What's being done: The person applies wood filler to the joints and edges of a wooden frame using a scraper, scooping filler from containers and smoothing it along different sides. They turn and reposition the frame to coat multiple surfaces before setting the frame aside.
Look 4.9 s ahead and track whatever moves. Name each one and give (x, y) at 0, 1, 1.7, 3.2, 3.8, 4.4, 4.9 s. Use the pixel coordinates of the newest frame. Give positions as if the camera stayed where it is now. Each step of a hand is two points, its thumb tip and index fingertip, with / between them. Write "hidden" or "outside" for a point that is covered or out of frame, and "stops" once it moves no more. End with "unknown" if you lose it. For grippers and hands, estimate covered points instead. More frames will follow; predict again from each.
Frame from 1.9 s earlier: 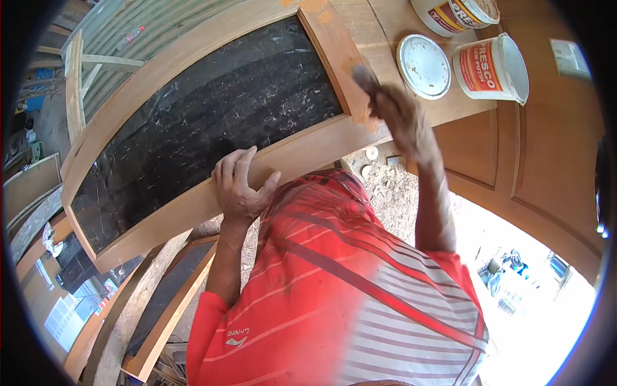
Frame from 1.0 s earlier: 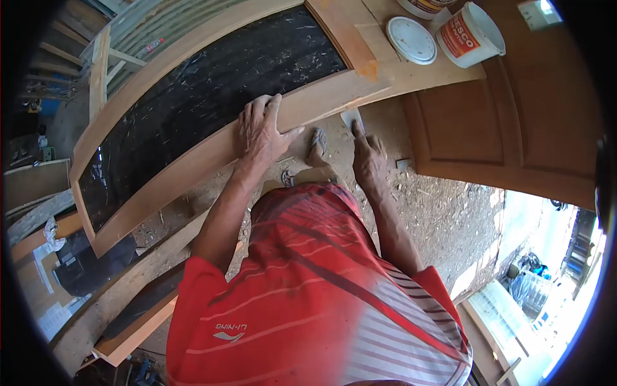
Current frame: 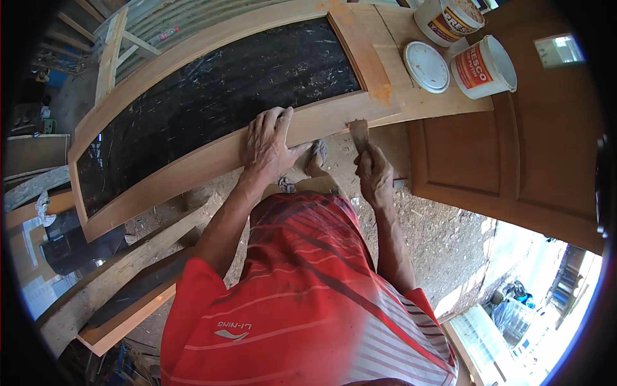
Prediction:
wooden frame with dark glass panel: (210, 106) (216, 86) (220, 86) (233, 120) (165, 122) (221, 127) (207, 102)
metal putty scraper: (361, 138) (327, 6) (321, 13) (340, 15) (261, 34) (296, 46) (370, 102)
left hand: (304, 145)/(291, 108) (306, 138)/(288, 102) (309, 142)/(296, 103) (116, 194)/(108, 214) (114, 201)/(104, 218) (78, 195)/(78, 205) (74, 200)/(76, 213)
right hand: (365, 153)/(360, 149) (334, 9)/(331, 6) (334, 24)/(336, 22) (347, 19)/(346, 16) (269, 44)/(263, 33) (297, 55)/(299, 50) (349, 105)/(358, 115)

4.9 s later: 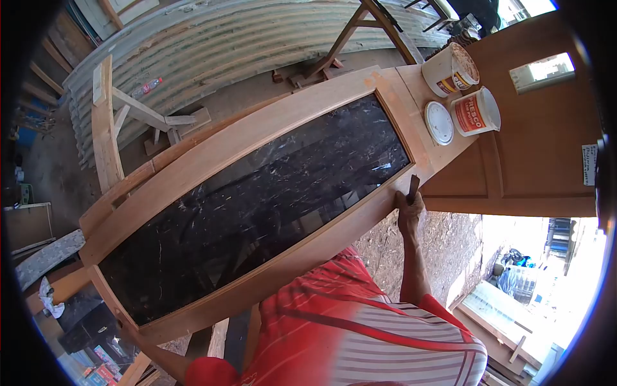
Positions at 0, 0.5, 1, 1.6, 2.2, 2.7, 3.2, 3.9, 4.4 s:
wooden frame with dark glass panel: (270, 203) (275, 209) (280, 212) (253, 224) (233, 238) (250, 196) (285, 166) (281, 158) (277, 157)
metal putty scraper: (413, 188) (415, 182) (414, 174) (416, 157) (394, 128) (425, 162) (465, 104) (453, 71) hidden
left hand: (116, 309)/(119, 318) (136, 311)/(129, 324) (152, 312)/(142, 322) (160, 323)/(159, 321) (214, 329)/(215, 321) (205, 329)/(199, 324) (238, 314)/(231, 324) (234, 284)/(233, 286) (237, 290)/(232, 293)
right hand: (399, 192)/(403, 197) (400, 186)/(404, 189) (399, 182)/(404, 186) (402, 169)/(404, 168) (397, 141)/(394, 135) (430, 176)/(426, 168) (469, 118)/(465, 110) (455, 73)/(455, 71) (452, 73)/(452, 73)

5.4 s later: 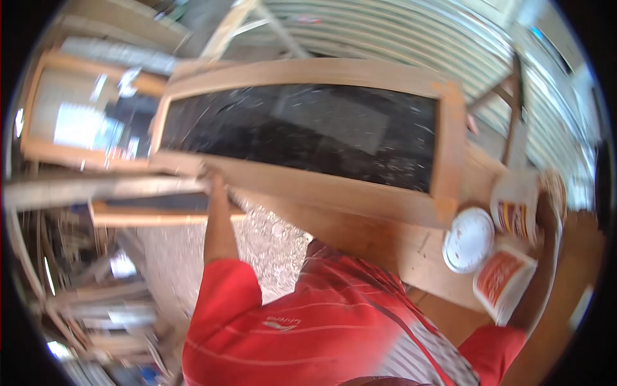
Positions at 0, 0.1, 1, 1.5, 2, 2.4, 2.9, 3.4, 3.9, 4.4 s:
wooden frame with dark glass panel: (304, 130) (305, 132) (305, 124) (216, 139) (189, 145) (170, 143) (161, 144) (158, 142) stops
metal putty scraper: hidden hidden hidden (446, 166) (204, 140) (165, 155) (163, 165) (160, 162) (160, 156) (148, 157)
left hand: (204, 160)/(199, 170) (204, 162)/(201, 174) (206, 156)/(195, 164) (205, 166)/(196, 177) (179, 180)/(184, 184) (154, 169)/(161, 170) (150, 165)/(157, 163) stops
right hand: (539, 196)/(542, 199) (542, 197)/(544, 202) (563, 239)/(561, 236) (440, 191)/(438, 189) (206, 148)/(212, 153) (168, 158)/(171, 157) (166, 164)/(161, 161) (162, 162)/(159, 160) (163, 158)/(161, 155) (151, 156)/(147, 154)

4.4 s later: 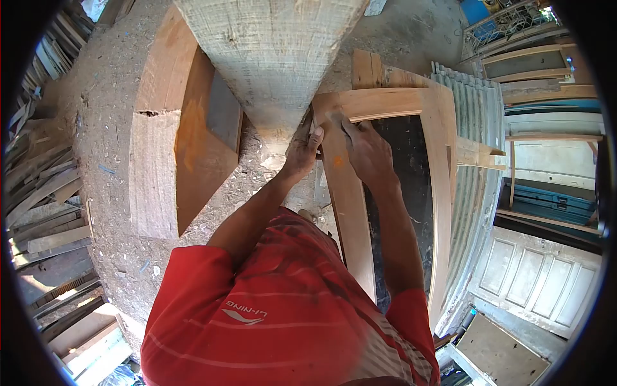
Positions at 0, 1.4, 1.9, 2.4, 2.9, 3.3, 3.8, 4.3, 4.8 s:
wooden frame with dark glass panel: (403, 198) (403, 191) (402, 193) (402, 197) (400, 194) (402, 191) (398, 195) (403, 198) (421, 233)
metal putty scraper: (342, 125) (348, 122) (349, 130) (355, 127) (351, 109) (346, 120) (349, 125) (354, 138) (411, 172)
right hand: (350, 140)/(347, 119) (353, 134)/(351, 116) (354, 141)/(352, 119) (356, 137)/(361, 118) (353, 123)/(354, 108) (350, 127)/(351, 109) (355, 135)/(355, 117) (355, 148)/(356, 132) (410, 190)/(402, 182)

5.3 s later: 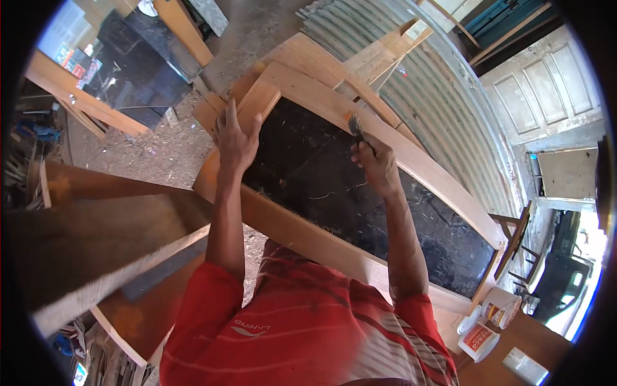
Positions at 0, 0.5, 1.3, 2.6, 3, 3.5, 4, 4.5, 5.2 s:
wooden frame with dark glass panel: (352, 193) (327, 169) (321, 165) (321, 167) (311, 169) (311, 170) (306, 170) stops
metal putty scraper: (357, 130) (356, 102) (357, 100) (329, 85) (301, 89) (295, 84) (289, 95) (301, 89) (298, 88)
left hand: (260, 117)/(230, 100) (276, 92)/(250, 84) (276, 93)/(250, 83) (262, 95)/(251, 84) (262, 97)/(249, 84) stops
right hand: (365, 141)/(356, 146) (360, 110)/(359, 106) (363, 104)/(357, 101) (328, 92)/(320, 85) (310, 95)/(303, 85) (307, 93)/(298, 83) (297, 108)/(296, 96) (304, 93)/(306, 80) (314, 93)/(301, 82)

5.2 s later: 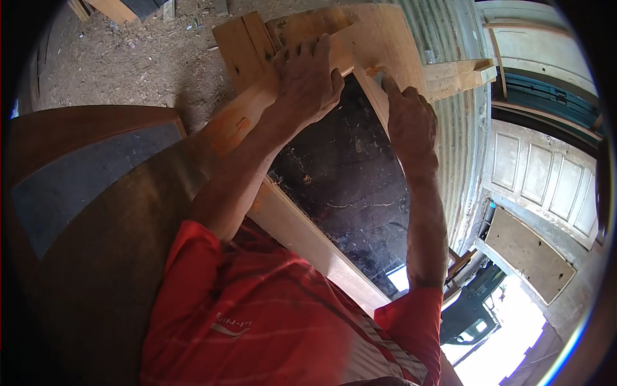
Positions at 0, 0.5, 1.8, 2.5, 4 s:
metal putty scraper: (384, 82) (381, 94) (421, 121) (418, 114) (418, 126)
right hand: (399, 103)/(391, 78) (394, 109)/(386, 93) (424, 131)/(423, 124) (422, 134)/(420, 129) (423, 141)/(421, 125)

